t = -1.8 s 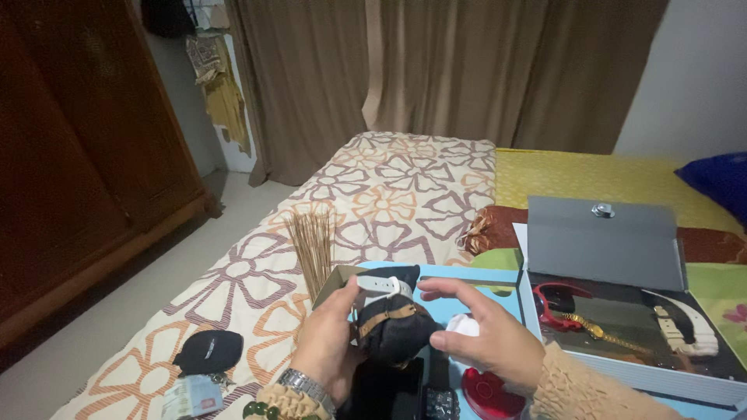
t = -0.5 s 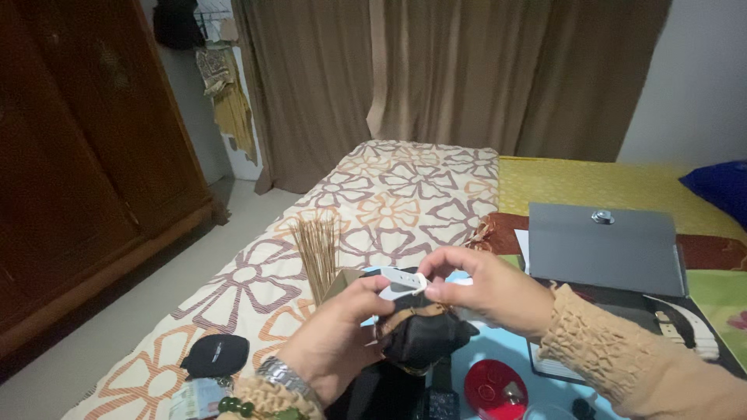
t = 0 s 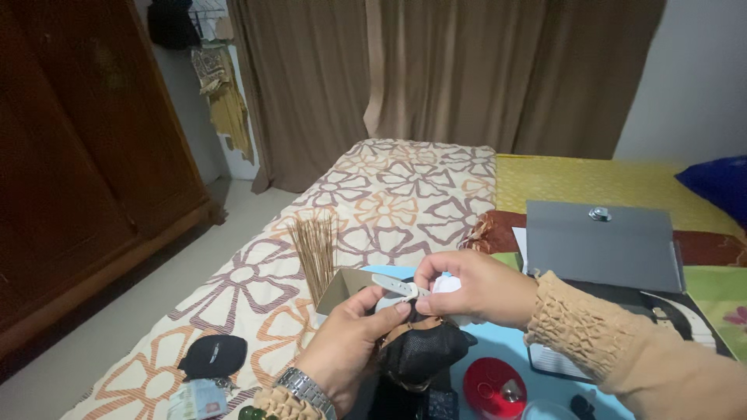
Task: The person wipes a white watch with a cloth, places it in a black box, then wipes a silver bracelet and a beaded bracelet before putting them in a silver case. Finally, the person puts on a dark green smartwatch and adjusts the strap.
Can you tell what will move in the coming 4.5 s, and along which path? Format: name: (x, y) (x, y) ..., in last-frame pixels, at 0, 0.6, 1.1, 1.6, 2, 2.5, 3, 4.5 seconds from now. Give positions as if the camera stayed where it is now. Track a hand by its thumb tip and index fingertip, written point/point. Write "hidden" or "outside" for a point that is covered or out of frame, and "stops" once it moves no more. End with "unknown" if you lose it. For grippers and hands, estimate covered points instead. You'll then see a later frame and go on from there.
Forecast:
white watch: (400, 291) (420, 292) (388, 290) (437, 340) (428, 319) (426, 329) (401, 354) (365, 369)
rose gold watch: (411, 328) (422, 332) (399, 357) (408, 311) (402, 290) (404, 293) (404, 314) (391, 359)
black watch cushion: (425, 344) (436, 346) (409, 312) (419, 311) (420, 323) (419, 326) (412, 346) (397, 383)
white cloth: (446, 286) (464, 289) (460, 313) (481, 330) (481, 329) (485, 351) (496, 352) (440, 403)
silver metal-band watch: (307, 391) (316, 399) (297, 383) (312, 389) (318, 409) (317, 413) (273, 403) outside
left hand: (405, 304)/(414, 299) (408, 306)/(425, 305) (386, 295)/(420, 307) (383, 308)/(395, 362) (398, 298)/(409, 314) (429, 321)/(412, 297) (400, 339)/(400, 313) (359, 399)/(351, 351)
right hand: (420, 306)/(425, 299) (441, 304)/(451, 301) (435, 346)/(411, 283) (438, 291)/(428, 312) (439, 286)/(441, 320) (441, 295)/(436, 329) (454, 306)/(449, 309) (396, 380)/(398, 342)

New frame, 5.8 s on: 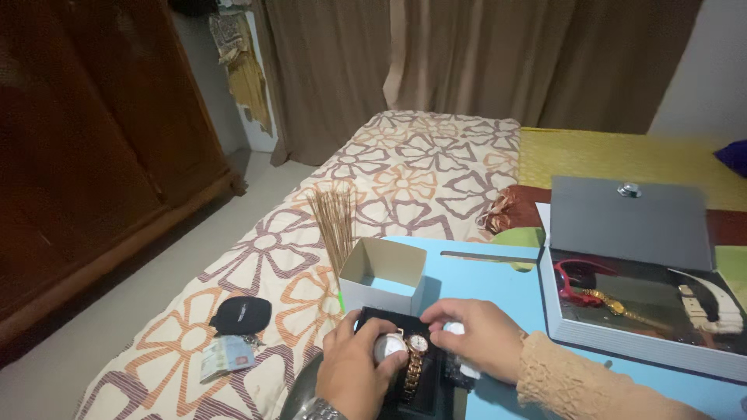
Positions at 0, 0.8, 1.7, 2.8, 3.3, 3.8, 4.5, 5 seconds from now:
white watch: (390, 349) (391, 348) (469, 347) (447, 340) (394, 364) (388, 372) hidden hidden
rose gold watch: (417, 346) (417, 347) (495, 356) (467, 356) (419, 366) hidden hidden hidden
black watch cushion: (409, 362) (395, 362) (460, 360) (435, 355) (400, 377) hidden hidden hidden
black watch box base: (403, 371) (392, 368) (465, 368) (440, 363) (397, 380) (400, 371) (413, 399) (405, 414)
black box lid with lettering: (380, 402) (380, 402) (380, 402) (345, 398) outside (286, 406) outside (359, 419)
white cloth: (456, 338) (469, 378) (541, 390) (507, 382) (459, 386) hidden hidden hidden
silver metal-band watch: (317, 412) hidden hidden hidden outside outside outside outside
left hand: (402, 361)/(391, 324) (355, 363)/(351, 342) (352, 386)/(334, 363) (330, 371)/(318, 365) (251, 333)/(272, 341) (270, 348)/(288, 356) (313, 348)/(332, 362) (336, 349)/(361, 358)
right hand: (433, 339)/(425, 322) (437, 337)/(442, 350) (504, 336)/(516, 356) (473, 334)/(475, 359) (421, 345)/(428, 348) (432, 409)/(401, 387) (423, 399)/(426, 381) (435, 395)/(430, 381)

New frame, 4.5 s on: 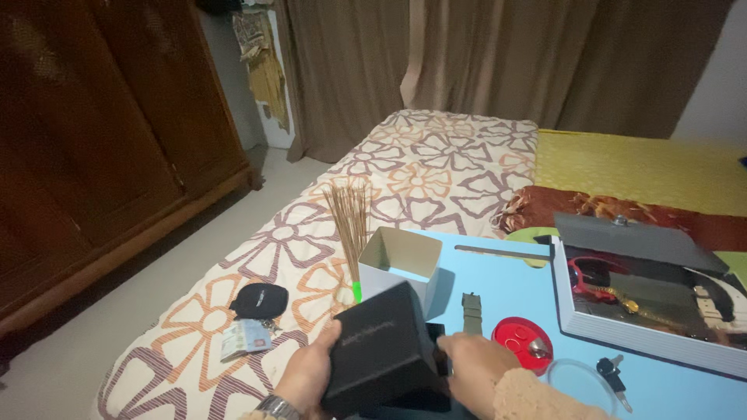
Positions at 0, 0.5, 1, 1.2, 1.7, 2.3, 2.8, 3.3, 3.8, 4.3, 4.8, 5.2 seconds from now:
black watch box base: (426, 379) (417, 394) (420, 399) (418, 402) hidden hidden (414, 395) (416, 397) (417, 400) (421, 400) (412, 390) (416, 393)
black box lid with lettering: (378, 350) (391, 349) (407, 348) (412, 348) (411, 354) (409, 351) (410, 349) (408, 345) (410, 350) (413, 347) (417, 343) (404, 347)
white cloth: hidden hidden (489, 376) (481, 396) (473, 404) (471, 390) (471, 368) (467, 359) (468, 356) (469, 354) (483, 363) (480, 388)
silver metal-band watch: (278, 408) (292, 399) (316, 402) (336, 396) (335, 392) (329, 388) (334, 368) (318, 365) (324, 376) (343, 378) hidden hidden
left hand: (332, 328)/(348, 344) (354, 332)/(376, 342) (355, 318)/(360, 338) (366, 316)/(363, 329) (371, 321)/(361, 326) (375, 322)/(366, 315) (379, 321)/(366, 324) (375, 317)/(367, 319) (376, 317)/(365, 318) (383, 317)/(366, 313) (363, 344)/(361, 348) (366, 364)/(347, 341)
right hand: (435, 380)/(439, 364) (446, 377)/(442, 366) (465, 326)/(450, 333) (439, 352)/(454, 335) (432, 364)/(447, 359) (432, 344)/(450, 330) (444, 330)/(452, 330) (437, 314)/(438, 305) (447, 316)/(443, 320) (447, 311)/(445, 314) (467, 325)/(469, 332) (449, 346)/(438, 336)

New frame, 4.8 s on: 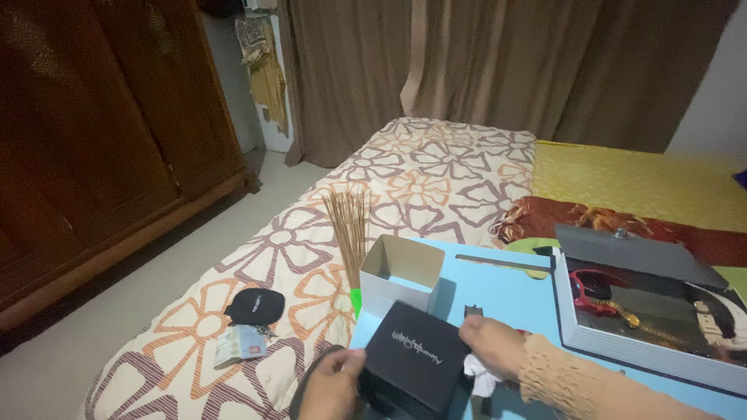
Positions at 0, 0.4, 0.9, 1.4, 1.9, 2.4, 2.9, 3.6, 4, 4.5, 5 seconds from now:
black box lid with lettering: (414, 354) (401, 358) (405, 358) (403, 357) (399, 367) (402, 339) stops
white cloth: (481, 375) (478, 400) (476, 391) (477, 387) (482, 395) (473, 375) outside outside outside outside outside
silver metal-band watch: hidden hidden hidden hidden (290, 400) hidden hidden (511, 362) (568, 393) (563, 392) (608, 388)
left hand: (359, 354)/(356, 357) (362, 374)/(341, 350) (364, 369)/(345, 351) (374, 374)/(349, 351) (352, 352)/(335, 350) (362, 347)/(367, 354) (452, 359)/(457, 328) (549, 303)/(558, 295) (542, 314)/(546, 303) (548, 322)/(545, 303) (598, 358)/(599, 345)
right hand: (464, 336)/(466, 342) (447, 358)/(435, 346) (445, 354)/(438, 353) (449, 355)/(448, 357) (442, 361)/(450, 335) (448, 344)/(448, 336) (649, 408)/(630, 414) (599, 395)/(602, 399) outside outside outside

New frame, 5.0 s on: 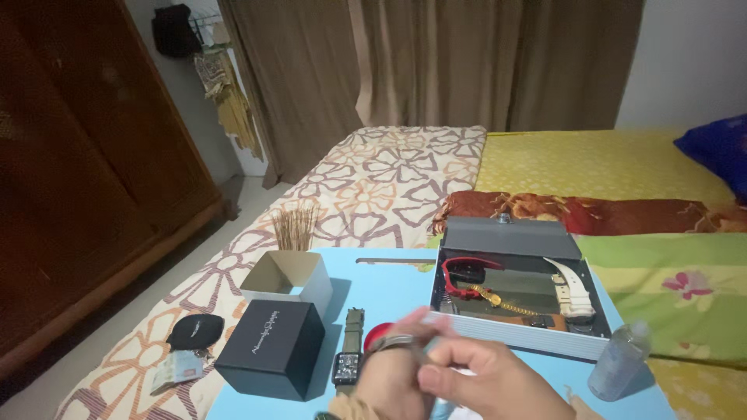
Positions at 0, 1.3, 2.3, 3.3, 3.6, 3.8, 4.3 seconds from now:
white cloth: (462, 408) (512, 329) (500, 330) (497, 304) (487, 334) (477, 340) (461, 350)
silver metal-band watch: (399, 344) (474, 384) (452, 353) (463, 351) (460, 360) (459, 366) (446, 392)
left hand: (422, 322)/(429, 310) (457, 370)/(479, 368) (476, 355)/(481, 336) (463, 342)/(473, 317) (464, 344)/(475, 325) (461, 350)/(475, 333) (455, 361)/(473, 341)
right hand: (428, 386)/(437, 395) (508, 304)/(491, 296) (488, 300)/(473, 310) (487, 296)/(479, 285) (484, 337)/(476, 328) (486, 342)/(470, 331) (463, 346)/(450, 333)

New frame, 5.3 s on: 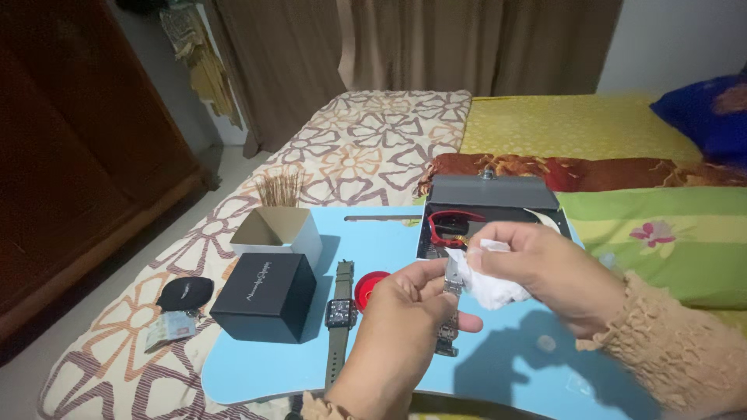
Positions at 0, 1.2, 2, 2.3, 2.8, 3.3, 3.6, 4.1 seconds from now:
white cloth: (490, 278) (462, 278) (483, 247) (463, 256) (437, 294) (452, 283) (466, 301) (455, 315)
silver metal-band watch: (449, 306) (444, 291) (457, 296) (456, 297) (428, 265) (428, 291) (433, 283) (418, 271)
left hand: (452, 299)/(462, 273) (438, 276)/(437, 243) (468, 312)/(477, 289) (471, 310)/(482, 278) (440, 304)/(449, 253) (422, 281)/(433, 261) (433, 285)/(445, 276) (417, 273)/(437, 267)
right hand: (471, 254)/(470, 265) (468, 261)/(451, 271) (478, 237)/(477, 256) (453, 258)/(455, 262) (445, 291)/(446, 277) (457, 286)/(447, 287) (440, 312)/(437, 316) (435, 337)/(426, 325)

